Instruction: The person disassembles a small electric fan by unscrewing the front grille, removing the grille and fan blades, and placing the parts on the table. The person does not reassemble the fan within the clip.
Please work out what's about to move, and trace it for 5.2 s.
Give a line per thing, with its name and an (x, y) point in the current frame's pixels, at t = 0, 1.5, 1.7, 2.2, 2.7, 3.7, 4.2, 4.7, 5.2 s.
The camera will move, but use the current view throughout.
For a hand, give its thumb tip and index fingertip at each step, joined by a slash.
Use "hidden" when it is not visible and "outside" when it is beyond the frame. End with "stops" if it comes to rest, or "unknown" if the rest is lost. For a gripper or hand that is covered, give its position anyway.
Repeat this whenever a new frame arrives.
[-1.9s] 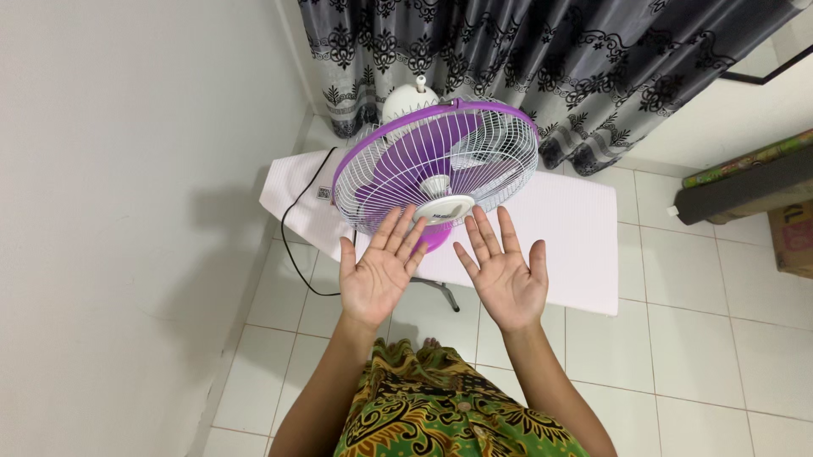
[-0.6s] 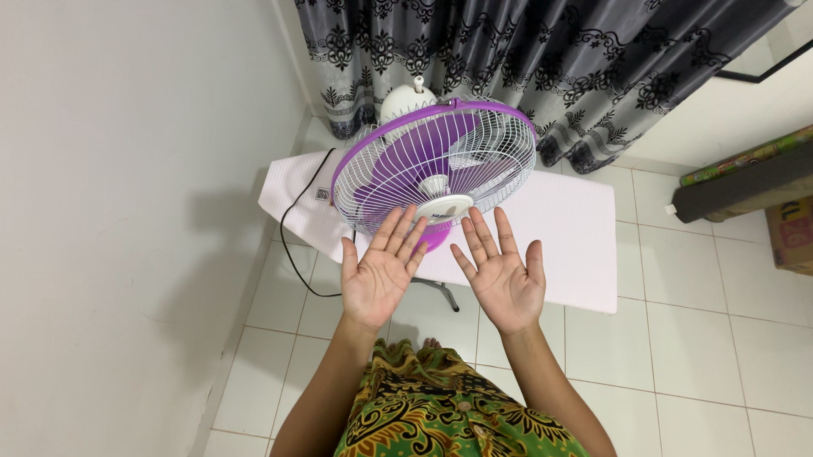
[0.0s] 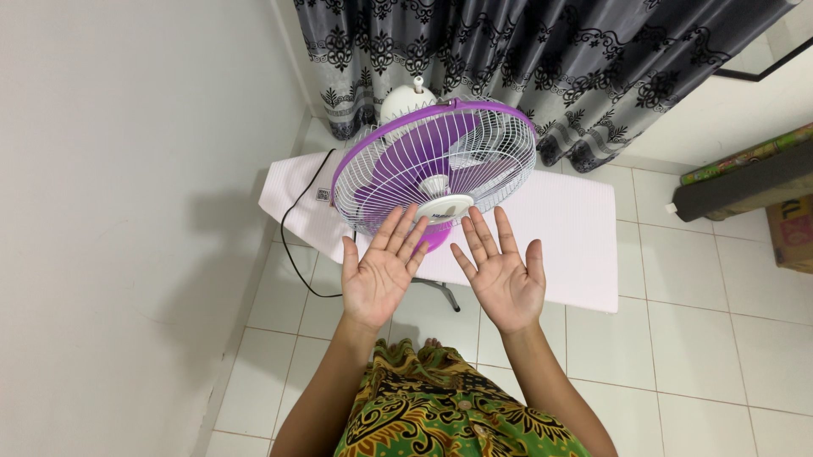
purple and white electric fan: (432, 168) (434, 180) (421, 194) (381, 216) (394, 217) (417, 218) (412, 219) (409, 221) (404, 227)
small black-handled screwdriver: hidden (505, 246) (505, 246) (505, 246) (505, 246) (532, 228) (563, 201) hidden (533, 255)
right hand: (538, 238)/(497, 206) (469, 193)/(505, 115) (449, 210)/(485, 135) (422, 240)/(448, 168) (510, 212)/(511, 204) (485, 246)/(494, 246) (511, 213)/(511, 216) (581, 187)/(575, 186) (522, 232)/(533, 208)

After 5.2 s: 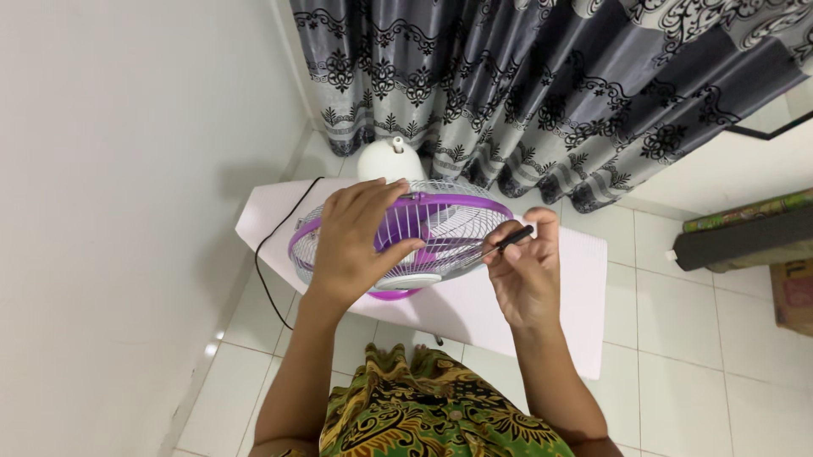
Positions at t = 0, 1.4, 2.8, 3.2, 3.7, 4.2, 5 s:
purple and white electric fan: (401, 232) (402, 230) (393, 261) stops
small black-handled screwdriver: (506, 242) (455, 265) (426, 232) (435, 240) (427, 240) stops
left hand: (424, 246)/(403, 185) (459, 270)/(462, 255) (415, 250)/(410, 235) (401, 249)/(400, 233) (407, 248)/(408, 230) stops
right hand: (512, 248)/(525, 227) (498, 267)/(482, 263) (483, 239)/(484, 224) (494, 247)/(487, 242) (478, 249)/(480, 243) (473, 245)/(474, 236) (474, 243)/(475, 236)

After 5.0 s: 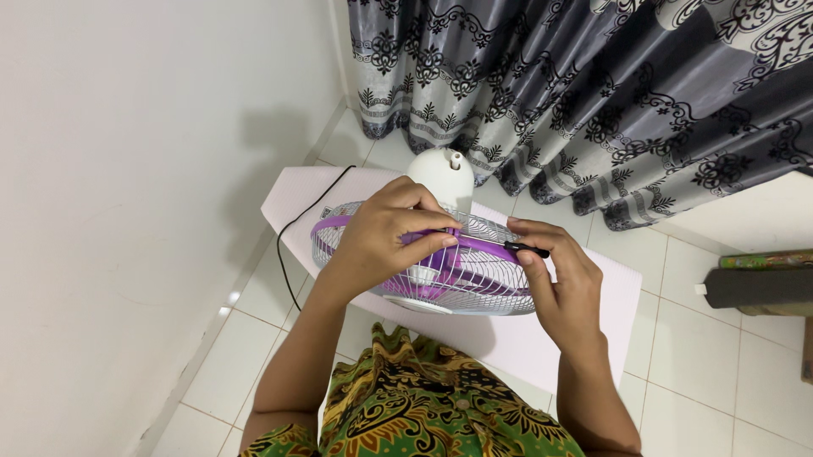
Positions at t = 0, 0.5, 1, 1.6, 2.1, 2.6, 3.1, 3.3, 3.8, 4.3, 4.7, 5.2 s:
right hand: (520, 248)/(522, 239) (521, 241)/(524, 223) (510, 244)/(517, 226) (522, 229)/(515, 229) (529, 242)/(530, 206) (522, 237)/(531, 229) (528, 229)/(529, 229) (526, 231)/(528, 229) (520, 243)/(532, 234) (534, 251)/(519, 231) (525, 242)/(522, 234) (511, 243)/(527, 231)

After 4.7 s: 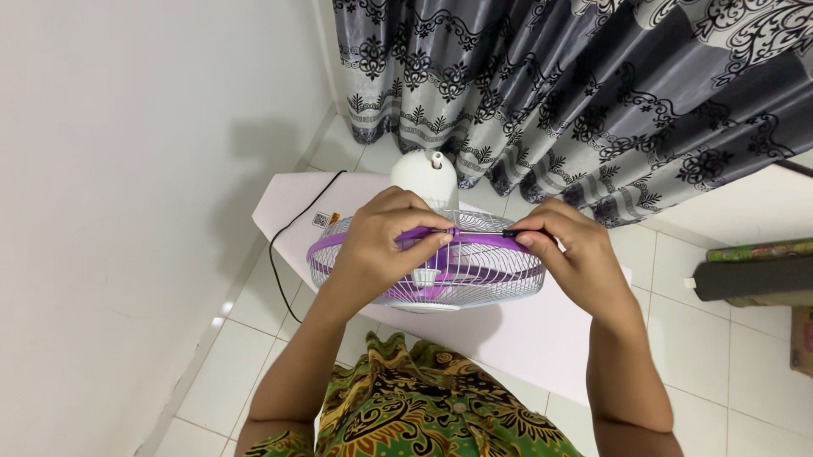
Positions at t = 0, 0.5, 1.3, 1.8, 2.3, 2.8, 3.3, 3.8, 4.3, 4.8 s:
left hand: (448, 240)/(448, 227) (445, 241)/(447, 227) (449, 241)/(449, 225) (453, 241)/(450, 226) (470, 239)/(470, 230) (469, 236)/(468, 229) (464, 252)/(460, 225) (466, 239)/(467, 228) (470, 235)/(469, 225) (460, 241)/(464, 188)
right hand: (518, 237)/(515, 229) (505, 239)/(520, 226) (523, 242)/(508, 219) (515, 240)/(511, 225) (516, 248)/(519, 227) (536, 236)/(533, 240) (526, 239)/(526, 231) (527, 243)/(530, 224) (537, 234)/(539, 241) (534, 248)/(523, 227)

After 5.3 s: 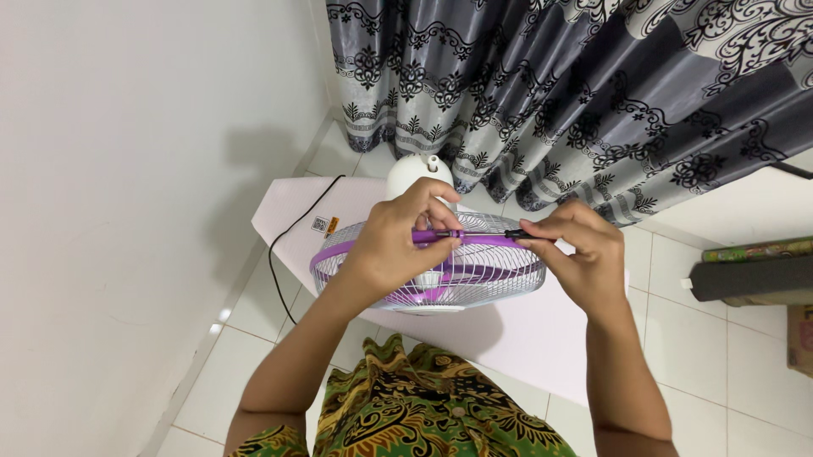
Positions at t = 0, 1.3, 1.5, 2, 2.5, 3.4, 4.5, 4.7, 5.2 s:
left hand: (458, 242)/(454, 201) (466, 242)/(460, 210) (471, 244)/(465, 215) (474, 237)/(471, 204) (472, 234)/(457, 200) (477, 234)/(464, 201) stops
right hand: (521, 243)/(524, 222) (524, 250)/(530, 239) (522, 252)/(530, 241) (518, 254)/(531, 240) (532, 235)/(528, 235) (535, 249)/(535, 229) (543, 241)/(540, 235) (540, 237)/(542, 248) (529, 246)/(540, 233)

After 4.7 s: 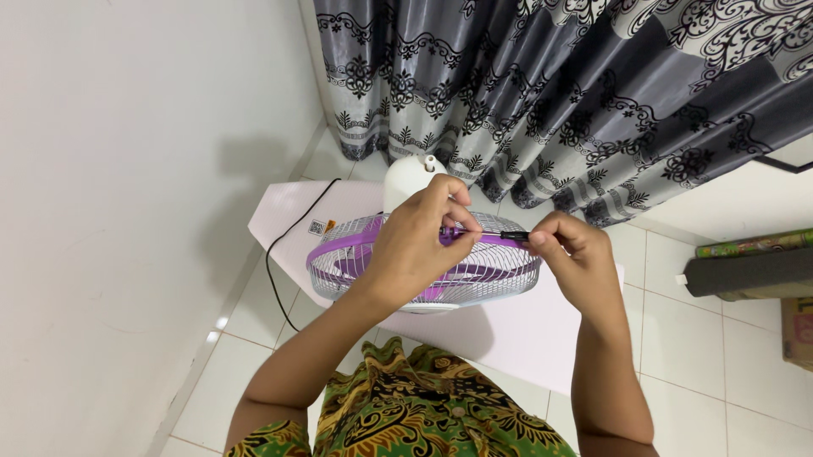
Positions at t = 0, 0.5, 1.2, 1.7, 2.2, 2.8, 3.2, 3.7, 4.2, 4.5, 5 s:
left hand: (475, 234)/(460, 200) (476, 232)/(458, 199) (475, 232)/(459, 200) (476, 231)/(458, 198) (474, 232)/(456, 198) (475, 232)/(457, 197) (475, 233)/(457, 199) (475, 234)/(457, 200) (477, 233)/(458, 201) (472, 244)/(459, 204) (446, 239)/(440, 202)

